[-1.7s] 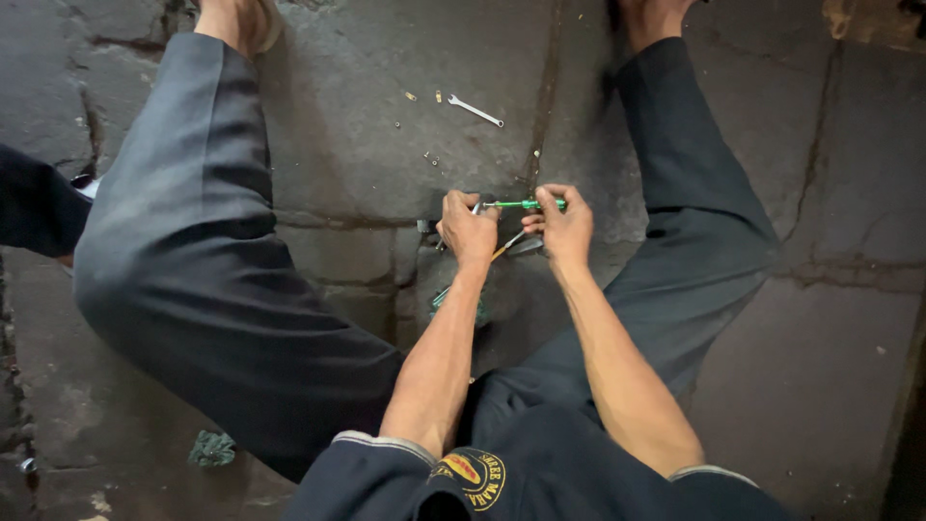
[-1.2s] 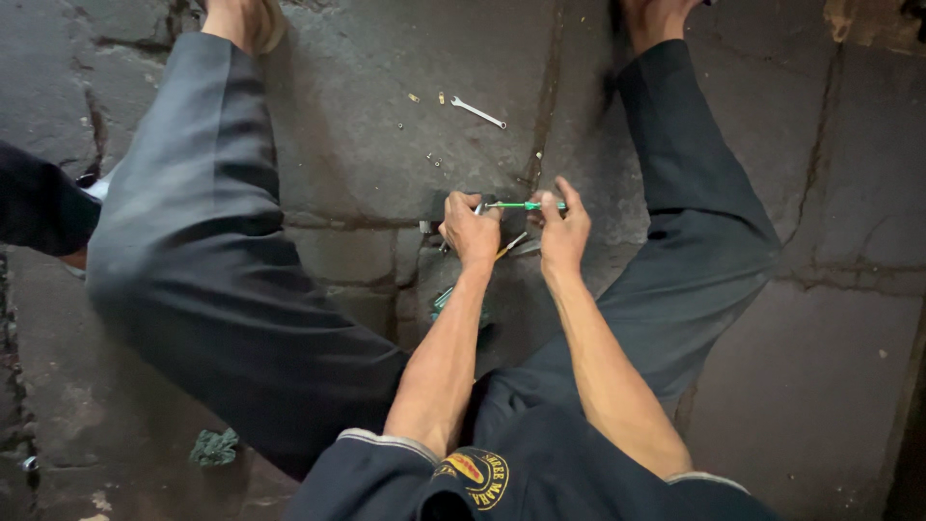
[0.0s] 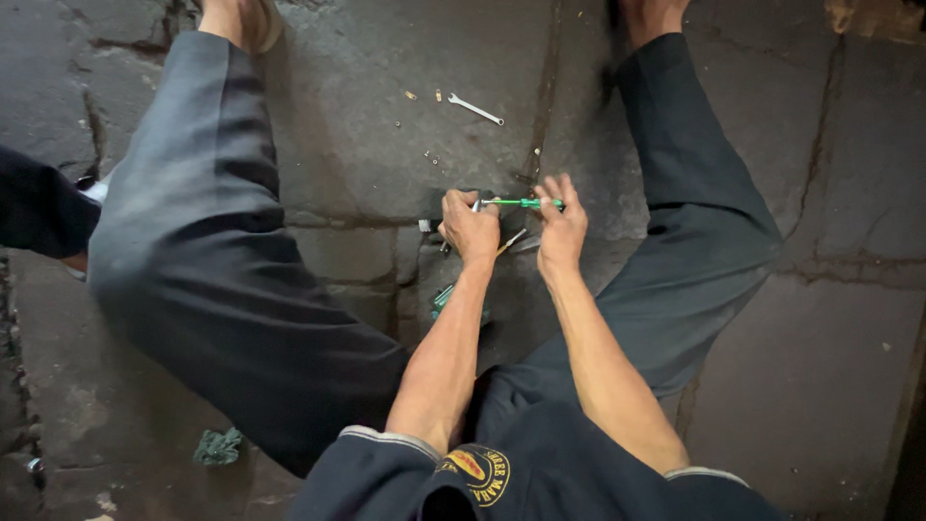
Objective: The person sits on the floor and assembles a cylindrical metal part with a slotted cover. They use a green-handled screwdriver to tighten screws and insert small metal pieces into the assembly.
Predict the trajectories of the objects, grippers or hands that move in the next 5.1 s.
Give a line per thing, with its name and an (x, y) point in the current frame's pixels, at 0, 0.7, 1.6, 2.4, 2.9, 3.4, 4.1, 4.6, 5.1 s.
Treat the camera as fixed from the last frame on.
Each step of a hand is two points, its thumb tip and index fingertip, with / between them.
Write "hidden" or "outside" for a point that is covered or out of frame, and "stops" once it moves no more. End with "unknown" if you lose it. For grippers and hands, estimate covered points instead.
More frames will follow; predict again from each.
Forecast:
green-handled screwdriver: (527, 203) (526, 200) (524, 203) (504, 204) (493, 223) (498, 222) (511, 207) (536, 192) (524, 188)
round metal horn with slotted cover: (466, 219) (465, 219) (465, 218) (468, 213) (464, 230) (468, 226) (453, 215) (465, 249) (465, 249)
left hand: (496, 201)/(472, 198) (493, 203)/(469, 198) (495, 201)/(469, 196) (484, 206)/(473, 196) (478, 221)/(467, 209) (483, 218)/(471, 206) (474, 213)/(460, 201) (430, 187)/(412, 164) (416, 256)/(400, 241)
right hand: (544, 192)/(562, 171) (540, 192)/(559, 168) (537, 191)/(536, 190) (518, 221)/(525, 217) (498, 229)/(502, 232) (499, 225)/(501, 225) (516, 216)/(515, 223) (541, 194)/(536, 205) (526, 190)/(513, 196)

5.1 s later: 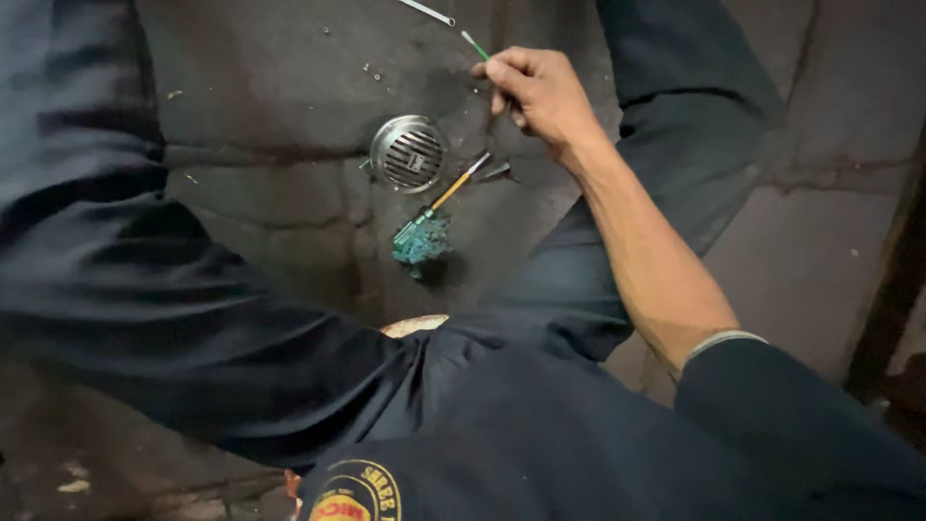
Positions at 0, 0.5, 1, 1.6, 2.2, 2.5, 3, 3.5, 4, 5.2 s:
green-handled screwdriver: (488, 59) (492, 61) (485, 75) (447, 60) (423, 61) (427, 59) (451, 78) (475, 98) (472, 96) (481, 97)
round metal horn with slotted cover: (408, 153) (408, 153) (408, 153) (408, 153) (408, 153) (408, 153) (408, 153) (436, 157) stops
left hand: (366, 154)/(346, 138) (398, 172)/(388, 163) (418, 142)/(411, 142) outside (397, 83)/(397, 59) (390, 72)/(381, 65) (381, 133)/(376, 138) (383, 116)/(388, 119) (396, 144)/(396, 144) (399, 139)/(396, 142)
right hand: (489, 61)/(476, 73) (493, 71)/(479, 80) (491, 84)/(483, 78) (427, 74)/(426, 60) (419, 75)/(417, 57) (424, 73)/(425, 58) (420, 77)/(425, 68) (462, 102)/(465, 99) (455, 97)/(458, 95) (457, 104)/(461, 100)

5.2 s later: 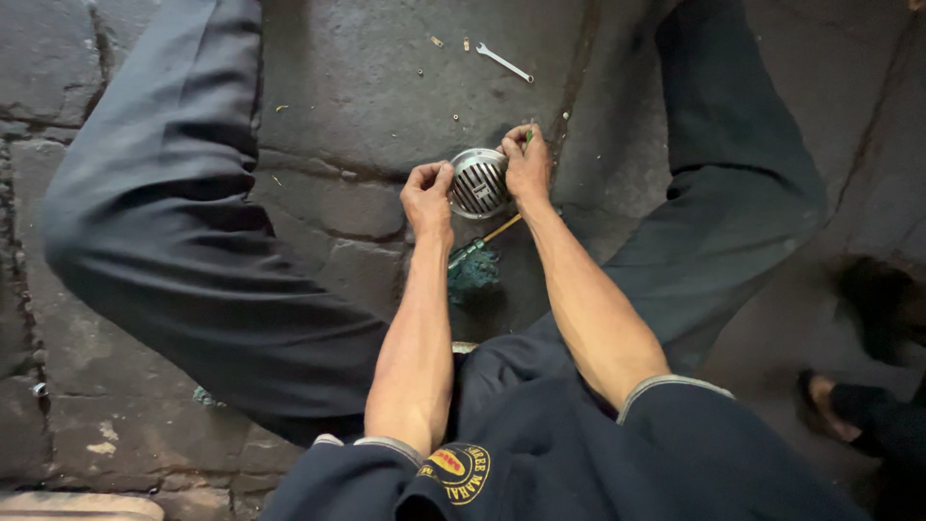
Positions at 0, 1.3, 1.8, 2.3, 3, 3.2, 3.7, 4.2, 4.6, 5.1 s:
green-handled screwdriver: (530, 137) (529, 137) (531, 135) (532, 137) (530, 138) (529, 138) (527, 140) (525, 175) (543, 183) (541, 192)
round metal horn with slotted cover: (479, 182) (479, 182) (480, 179) (480, 181) (479, 182) (479, 181) (479, 184) (483, 189) (493, 196) (497, 197)
left hand: (448, 165)/(446, 167) (434, 170)/(432, 174) (446, 180)/(440, 172) (449, 177)/(445, 171) (447, 172)/(440, 169) (446, 172)/(440, 165) (445, 173)/(444, 166) (473, 174)/(482, 165) (504, 201)/(510, 190) (514, 205)/(508, 182)
right hand: (507, 141)/(511, 137) (507, 141)/(510, 139) (508, 140)/(511, 138) (508, 141)/(512, 138) (507, 142)/(510, 140) (506, 141)/(510, 139) (506, 143)/(509, 142) (507, 180)/(508, 182) (515, 185)/(519, 184) (512, 190)/(516, 191)

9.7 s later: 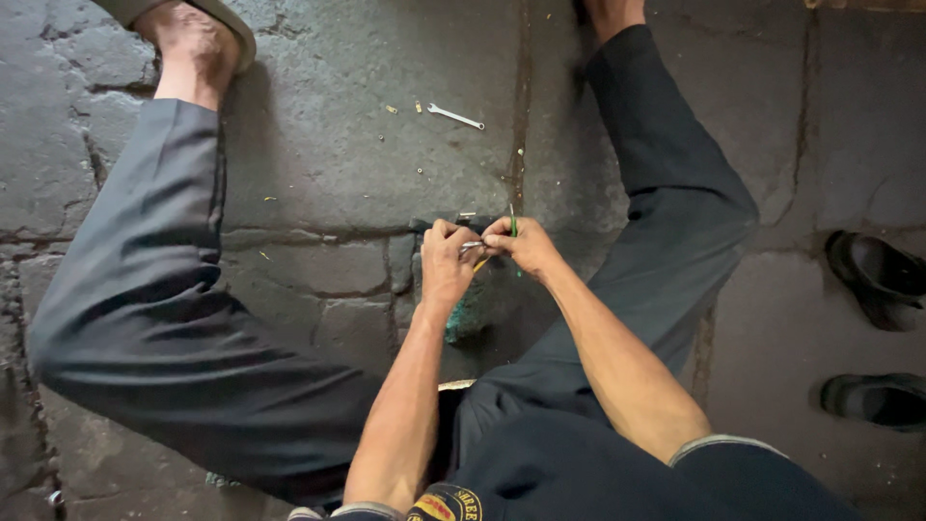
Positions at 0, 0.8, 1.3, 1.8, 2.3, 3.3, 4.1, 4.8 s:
green-handled screwdriver: (514, 234) (506, 233) (495, 228) hidden hidden hidden (502, 207) (521, 243)
left hand: (480, 249)/(475, 241) (479, 236)/(477, 232) (481, 222)/(462, 225) (450, 229)/(447, 225) (461, 234)/(461, 229) (459, 235)/(458, 230) (474, 241)/(467, 217) (469, 242)/(464, 221)
right hand: (488, 239)/(487, 238) (491, 251)/(490, 235) (487, 240)/(486, 227) (467, 242)/(471, 229) (473, 247)/(479, 236) (472, 244)/(476, 233) (480, 227)/(480, 218) (512, 231)/(510, 233)

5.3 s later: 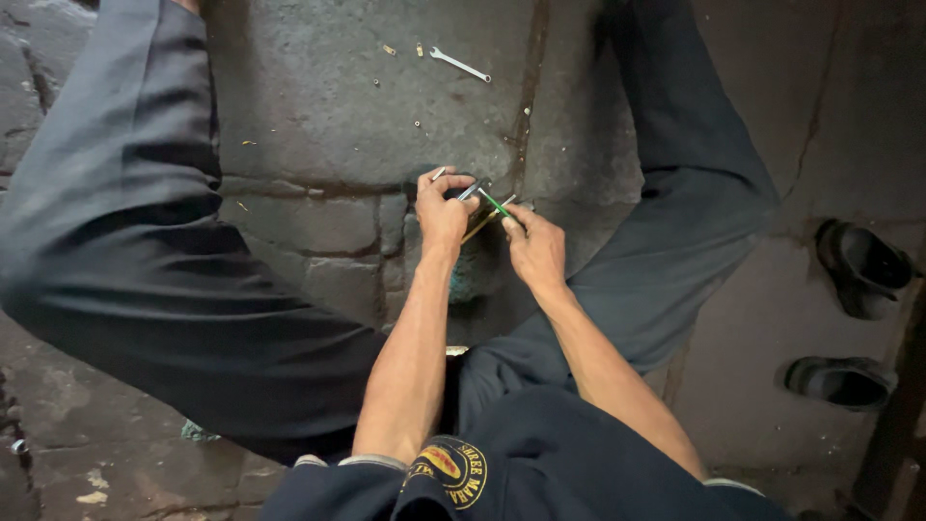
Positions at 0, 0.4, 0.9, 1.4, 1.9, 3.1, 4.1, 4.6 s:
right hand: (507, 222)/(507, 205) (510, 222)/(508, 208) (505, 221)/(508, 208) (510, 210)/(512, 217) (506, 214)/(507, 218) (507, 207)/(515, 205) stops

